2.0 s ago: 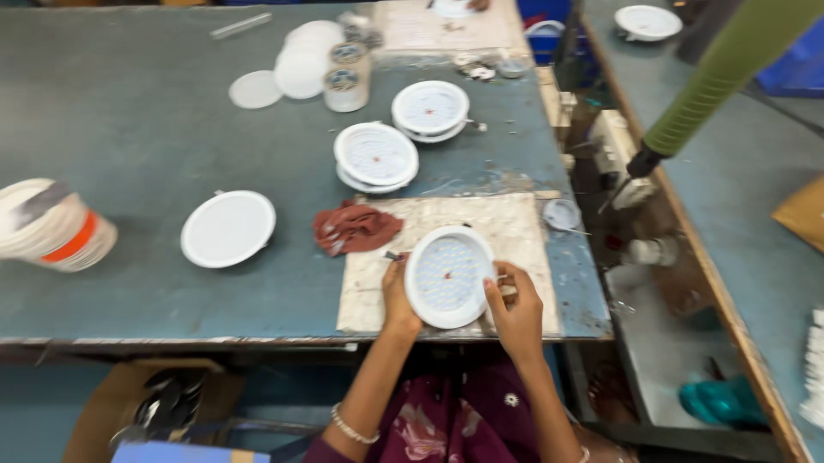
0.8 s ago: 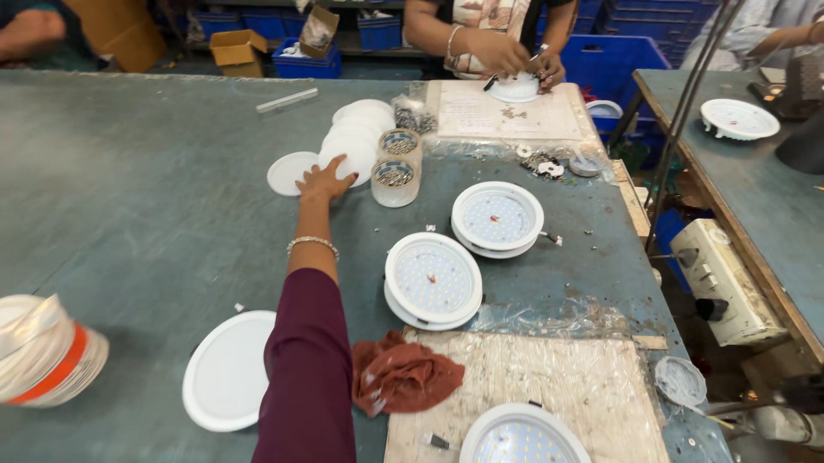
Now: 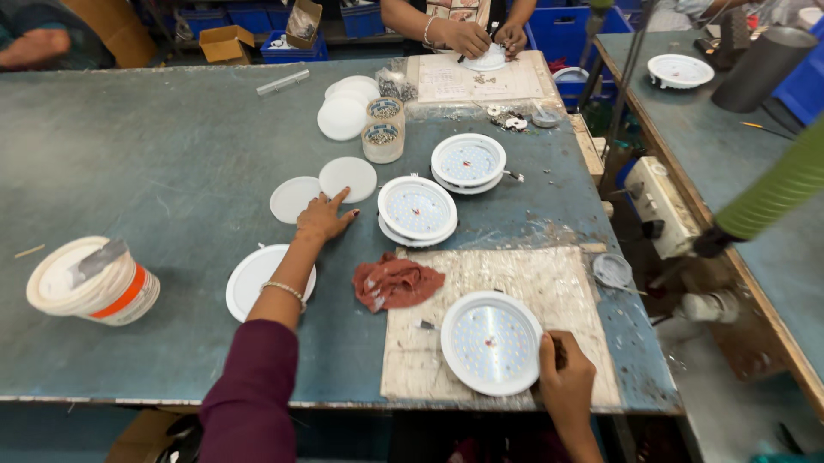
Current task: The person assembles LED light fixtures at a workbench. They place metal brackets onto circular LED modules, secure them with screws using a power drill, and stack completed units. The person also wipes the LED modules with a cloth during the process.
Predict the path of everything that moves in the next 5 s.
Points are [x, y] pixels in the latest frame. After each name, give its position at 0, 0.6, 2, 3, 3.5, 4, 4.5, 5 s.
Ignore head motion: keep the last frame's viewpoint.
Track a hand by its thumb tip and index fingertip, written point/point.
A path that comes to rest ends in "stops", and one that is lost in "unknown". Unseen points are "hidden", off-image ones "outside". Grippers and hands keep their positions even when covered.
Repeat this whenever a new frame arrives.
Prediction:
round white LED light housing: [493, 342] [498, 337] [499, 342] [499, 342] [499, 342] [499, 342] [506, 334] [511, 368]
frosted white diffuser disc: [348, 180] [347, 206] [432, 348] [498, 405] [506, 407] [502, 410] [546, 416] [517, 421]
frosted white diffuser disc: [297, 199] [309, 221] stops
left hand: [359, 212]/[348, 187] [429, 320]/[429, 308] [378, 334]/[394, 331] [480, 430]/[487, 410] [495, 426]/[499, 408] [478, 409]/[481, 385] [496, 304]/[490, 290] [487, 371]/[480, 366]
right hand: [546, 338]/[544, 338] [543, 328]/[541, 319] [532, 424]/[537, 372] [539, 429]/[536, 406] [541, 429]/[545, 405] [551, 425]/[552, 405] [595, 444]/[588, 422] [568, 443]/[558, 422]

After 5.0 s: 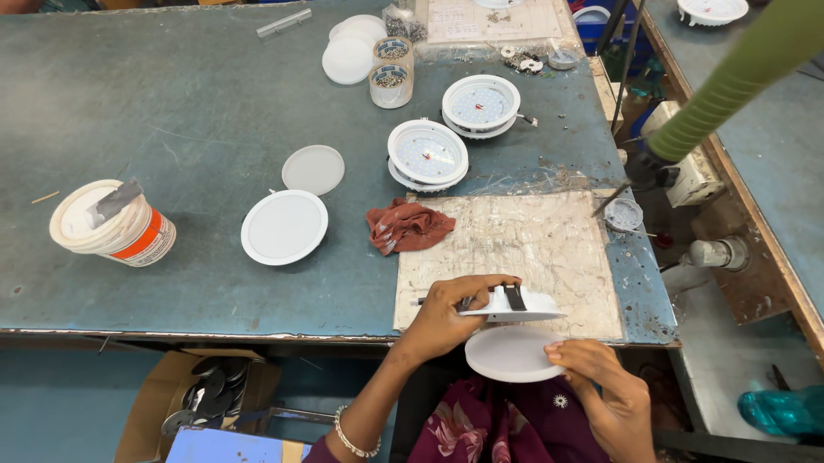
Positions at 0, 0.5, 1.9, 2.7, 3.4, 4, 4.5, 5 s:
round white LED light housing: [512, 306] [508, 314] [488, 290] [500, 299] [501, 310] [504, 312] [509, 312] [511, 314]
frosted white diffuser disc: [516, 354] [507, 345] [487, 289] hidden hidden hidden hidden hidden
left hand: [489, 310]/[482, 305] [501, 337]/[511, 295] [460, 270]/[467, 257] [502, 312]/[493, 275] [500, 330]/[487, 289] [500, 332]/[508, 286] [507, 331]/[514, 296] [507, 332]/[513, 298]
right hand: [563, 374]/[555, 356] [551, 355]/[543, 339] [515, 318]/[509, 300] [510, 314]/[498, 278] [511, 282]/[521, 301] [516, 273]/[522, 298] [546, 154]/[544, 151] [534, 149]/[538, 147]

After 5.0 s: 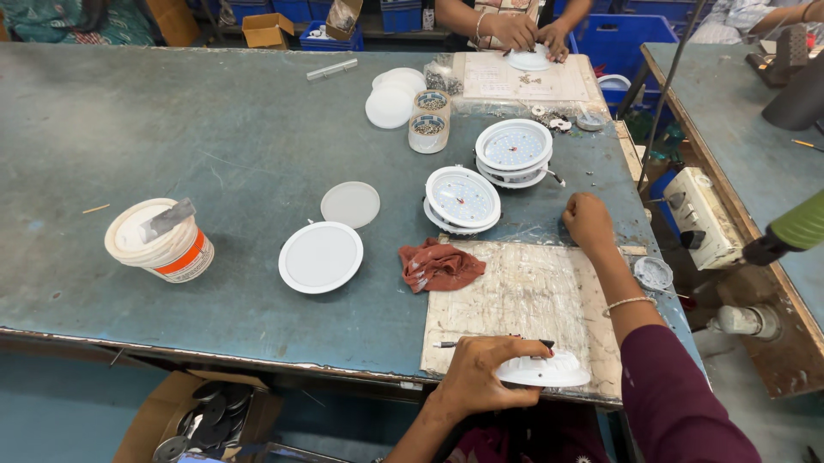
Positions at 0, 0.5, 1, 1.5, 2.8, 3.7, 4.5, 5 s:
round white LED light housing: [542, 369] [542, 372] [545, 373] [554, 372] [576, 392] [541, 380] [552, 381] [555, 381]
left hand: [535, 387]/[543, 353] [541, 393]/[551, 356] [551, 392]/[563, 351] [555, 393]/[567, 350] [599, 428]/[626, 384] [549, 399]/[560, 360] [556, 399]/[569, 360] [555, 399]/[572, 361]
right hand: [560, 204]/[564, 203] [580, 381]/[576, 372] [571, 383]/[575, 382] [582, 378]/[563, 373] [510, 322]/[498, 315] [589, 387]/[581, 381] [575, 388]/[587, 391] [582, 378]/[584, 372]

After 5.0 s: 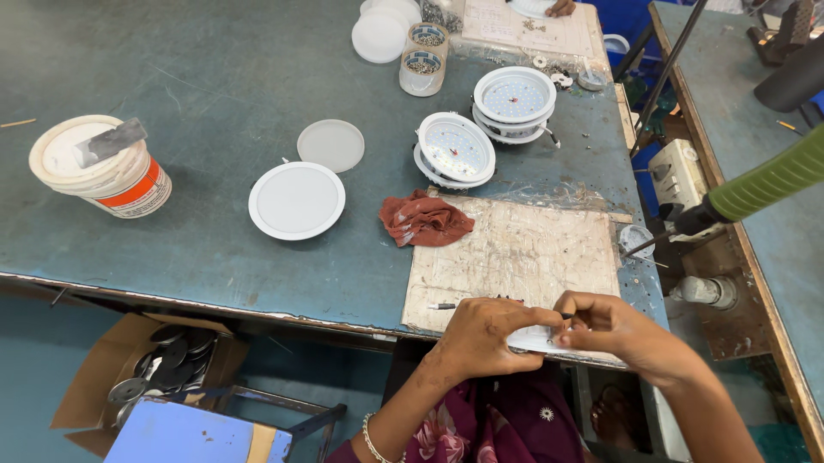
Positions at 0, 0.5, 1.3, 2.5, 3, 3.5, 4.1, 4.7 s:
round white LED light housing: [538, 338] [538, 333] [537, 329] [535, 323] [524, 305] [479, 275] [510, 313] [511, 318]
green electric screwdriver: [765, 183] [810, 182] [773, 362] [757, 363] [819, 335] outside stops
left hand: [537, 356]/[557, 320] [536, 352]/[554, 320] [535, 349]/[553, 317] [542, 343]/[554, 311] [530, 323]/[532, 287] [450, 258]/[445, 242] [504, 321]/[505, 266] [495, 320]/[500, 288]
right hand: [563, 337]/[565, 331] outside outside/[816, 353] outside/[753, 333] outside/[771, 256] [692, 210]/[789, 194] [534, 330]/[517, 288] [516, 307]/[511, 298]

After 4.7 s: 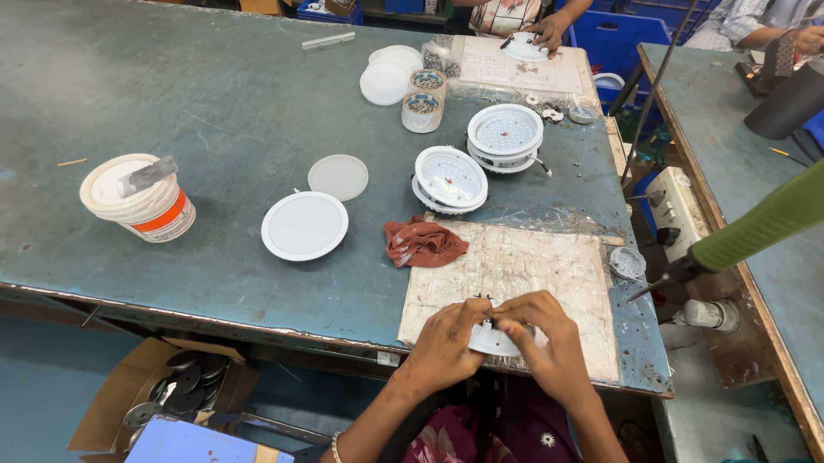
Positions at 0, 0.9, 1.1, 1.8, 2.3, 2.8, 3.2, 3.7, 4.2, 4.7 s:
round white LED light housing: [500, 337] [512, 330] [513, 335] [505, 340] [498, 347] [498, 351] [499, 361] [494, 366] [492, 361] [491, 358]
left hand: [486, 340]/[488, 307] [505, 336]/[521, 317] [501, 342]/[522, 324] [504, 359]/[515, 340] [501, 376]/[520, 362] [505, 384]/[525, 374] [508, 403]/[531, 405] [509, 406]/[524, 415] [496, 396]/[513, 396] [491, 392]/[507, 385]
right hand: [503, 325]/[499, 317] [545, 219]/[532, 224] [570, 173]/[570, 165] [583, 144]/[573, 139] [562, 293]/[553, 285] [569, 353]/[559, 347] [561, 382]/[553, 356] [554, 389]/[546, 363] [533, 348]/[528, 323] [559, 326]/[563, 322]

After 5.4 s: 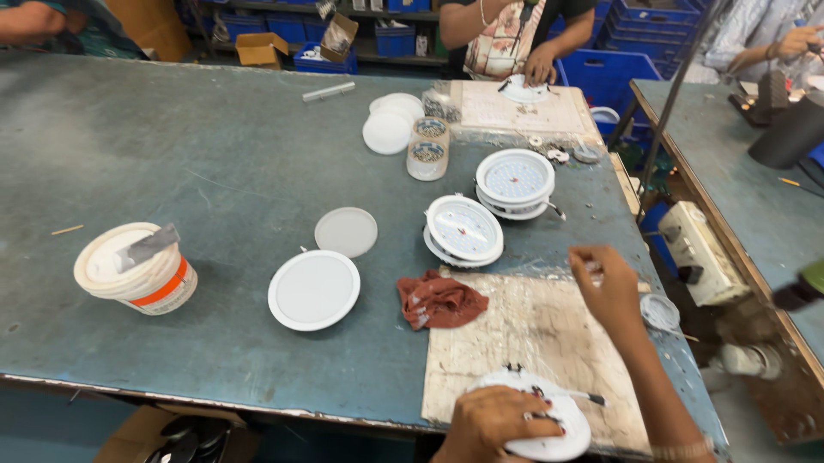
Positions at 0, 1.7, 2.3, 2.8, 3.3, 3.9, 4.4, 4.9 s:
round white LED light housing: [529, 414] hidden hidden [522, 399] [535, 404] stops
stack of round white LED housings: [515, 183] [459, 175] stops
right hand: [573, 260]/[577, 252] [485, 147]/[479, 131] [495, 147]/[496, 147] [510, 167]/[510, 168] [539, 309]/[539, 302] [551, 302]/[553, 296] [557, 409]/[547, 404] [549, 402]/[551, 398]

